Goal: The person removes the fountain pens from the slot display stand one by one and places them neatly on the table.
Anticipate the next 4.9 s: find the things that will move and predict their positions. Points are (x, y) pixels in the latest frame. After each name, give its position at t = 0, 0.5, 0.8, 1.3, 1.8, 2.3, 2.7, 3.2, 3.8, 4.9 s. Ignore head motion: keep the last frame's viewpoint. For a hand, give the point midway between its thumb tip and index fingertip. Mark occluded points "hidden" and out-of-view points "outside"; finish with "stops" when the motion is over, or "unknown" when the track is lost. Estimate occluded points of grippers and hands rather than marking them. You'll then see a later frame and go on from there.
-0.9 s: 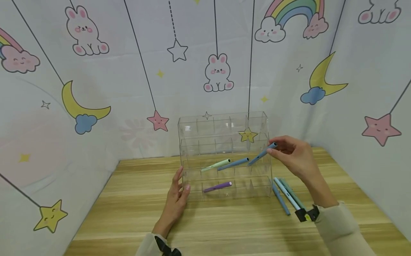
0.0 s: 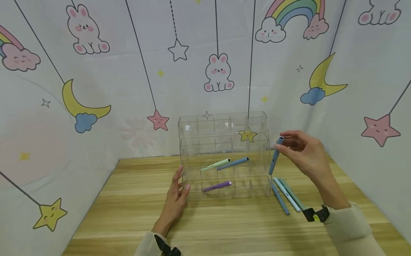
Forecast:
blue fountain pen: (276, 156) (287, 161) (297, 173) (305, 192) (303, 192) (301, 194) stops
right hand: (273, 142) (277, 143) (284, 154) (289, 171) (286, 172) (283, 177) (284, 172) (283, 152) (273, 147) (239, 158)

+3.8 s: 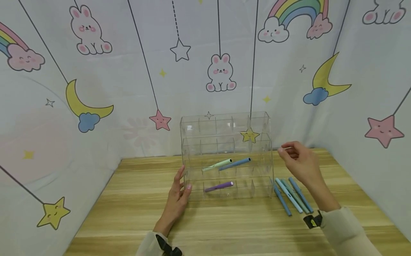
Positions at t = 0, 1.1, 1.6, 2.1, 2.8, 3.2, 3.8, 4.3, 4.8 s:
blue fountain pen: (235, 164) (234, 164) (234, 164) (237, 162) (243, 158) (251, 155) (267, 156) (277, 159) (290, 167)
right hand: (275, 148) (241, 158) (239, 160) (240, 157) (246, 151) (252, 146) (265, 142) (272, 142) (280, 146)

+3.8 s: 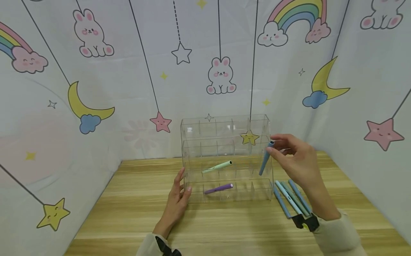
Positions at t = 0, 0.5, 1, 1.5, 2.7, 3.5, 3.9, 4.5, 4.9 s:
blue fountain pen: (266, 158) (276, 161) (290, 169) (298, 180) (308, 197) stops
right hand: (265, 144) (271, 144) (280, 148) (284, 156) (291, 178) (291, 178) (289, 171) (278, 154) (269, 151)

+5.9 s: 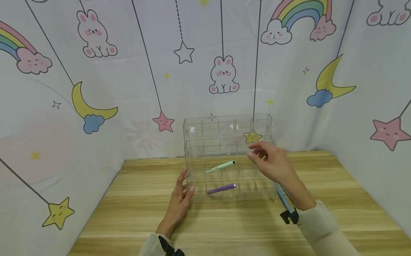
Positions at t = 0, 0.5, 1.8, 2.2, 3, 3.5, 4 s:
pale green fountain pen: (220, 166) (220, 166) (222, 165) (228, 161) (245, 165) (265, 169) (279, 171)
right hand: (244, 151) (233, 157) (228, 158) (233, 153) (245, 148) (255, 149) (267, 148)

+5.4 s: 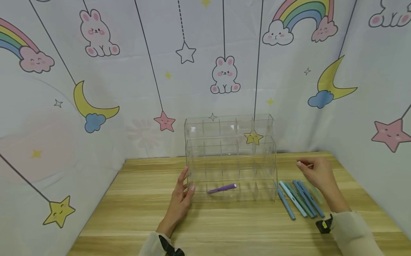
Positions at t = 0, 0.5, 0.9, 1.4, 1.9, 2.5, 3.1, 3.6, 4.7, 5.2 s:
pale green fountain pen: (312, 185) (319, 195) stops
right hand: (292, 160) (298, 171) (299, 175) (300, 176) (300, 177) (301, 175) (299, 166) (288, 157) (256, 168) (243, 172)

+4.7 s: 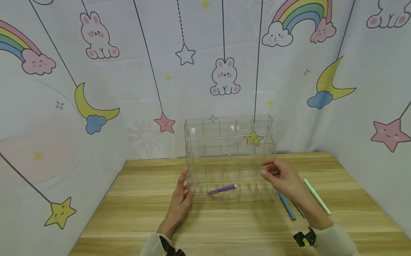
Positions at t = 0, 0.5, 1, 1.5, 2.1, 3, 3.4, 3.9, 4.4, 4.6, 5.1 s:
purple fountain pen: (223, 189) (223, 189) (223, 189) (222, 189) (224, 189) (232, 179) (243, 176) (263, 172) (281, 176) (288, 177) (301, 181)
right hand: (256, 168) (243, 173) (231, 180) (228, 183) (226, 184) (233, 169) (241, 162) (257, 155) (272, 153) (279, 154) (289, 159)

